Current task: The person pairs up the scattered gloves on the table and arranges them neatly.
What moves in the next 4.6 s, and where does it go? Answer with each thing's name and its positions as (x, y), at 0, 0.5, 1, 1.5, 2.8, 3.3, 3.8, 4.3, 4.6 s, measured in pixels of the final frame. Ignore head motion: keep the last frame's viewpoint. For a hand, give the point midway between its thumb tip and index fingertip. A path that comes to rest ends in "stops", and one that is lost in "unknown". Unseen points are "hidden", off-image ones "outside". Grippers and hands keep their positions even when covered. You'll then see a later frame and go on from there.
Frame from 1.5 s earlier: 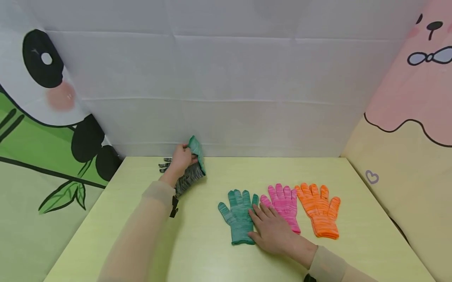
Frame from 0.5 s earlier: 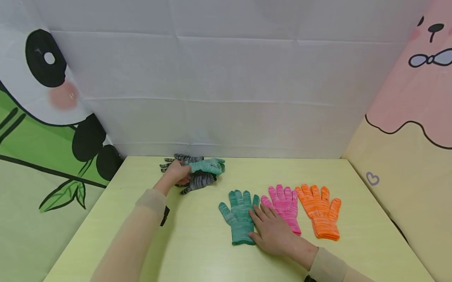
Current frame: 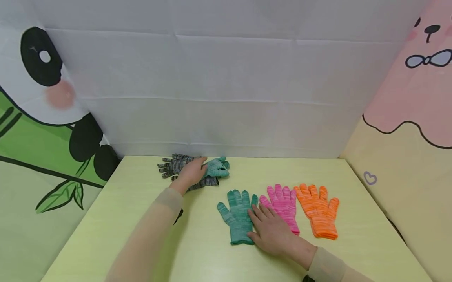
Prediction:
teal knit glove: (215, 168) (218, 169) (217, 167) (209, 159) (194, 178) (186, 215) (182, 225) (183, 225) (186, 225)
left hand: (201, 162) (204, 165) (204, 162) (200, 150) (182, 168) (175, 205) (169, 210) (182, 218) (185, 222)

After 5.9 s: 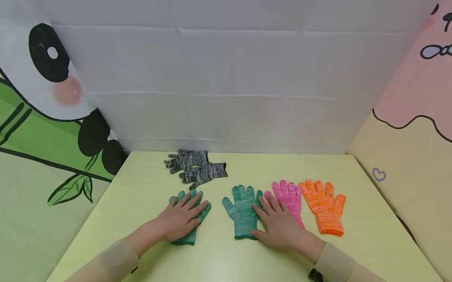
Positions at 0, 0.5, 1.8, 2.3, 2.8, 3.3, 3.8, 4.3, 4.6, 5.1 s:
teal knit glove: (189, 218) (190, 217) (185, 208) (190, 213) (197, 213) (197, 217) (200, 217) (200, 214) (200, 214) (196, 215)
left hand: (198, 210) (194, 214) (180, 219) (185, 202) (183, 204) (175, 205) (196, 225) (196, 223) (194, 218) (175, 219)

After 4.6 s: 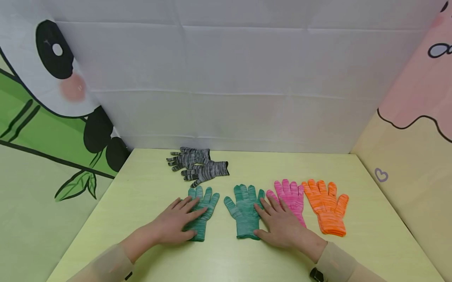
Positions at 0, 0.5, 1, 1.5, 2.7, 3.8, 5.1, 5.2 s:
teal knit glove: (201, 211) (198, 213) (196, 214) (196, 215) (196, 218) (209, 201) (246, 207) (246, 206)
left hand: (196, 216) (177, 217) (176, 215) (178, 214) (183, 212) (196, 193) (233, 199) (233, 199)

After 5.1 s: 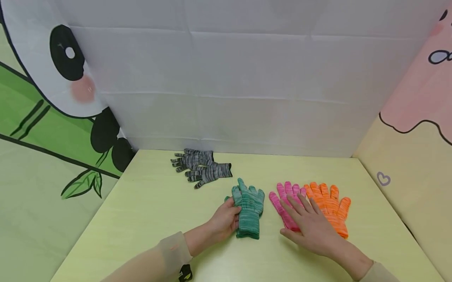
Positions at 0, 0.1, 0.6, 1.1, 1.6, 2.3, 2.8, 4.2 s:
left hand: (236, 200) (236, 200) (236, 203) (229, 201) (216, 190) (241, 230) (234, 228) (231, 234)
right hand: (274, 214) (273, 215) (271, 215) (271, 215) (270, 216) (257, 215) unknown

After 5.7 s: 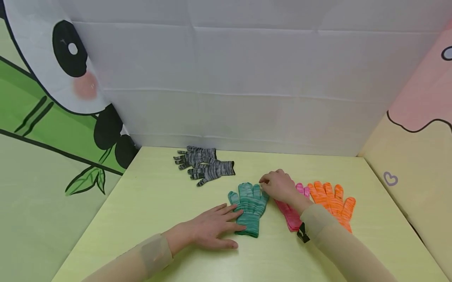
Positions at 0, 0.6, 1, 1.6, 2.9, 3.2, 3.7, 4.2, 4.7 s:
right hand: (254, 185) (251, 186) (253, 186) (245, 181) (243, 179) (234, 184) (237, 185) (234, 183) (252, 186)

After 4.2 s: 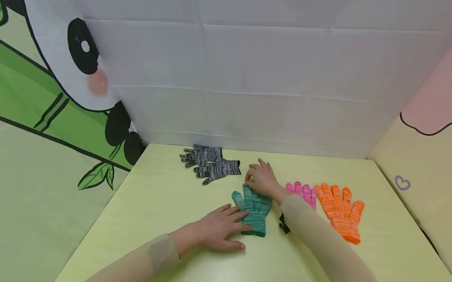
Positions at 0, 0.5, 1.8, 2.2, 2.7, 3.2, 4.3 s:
teal knit glove: (254, 208) (254, 207) (254, 207) (253, 207) (255, 207) (255, 207) (261, 200)
right hand: (240, 182) (257, 186) (252, 219) (253, 219) (253, 219) (255, 218) (265, 214)

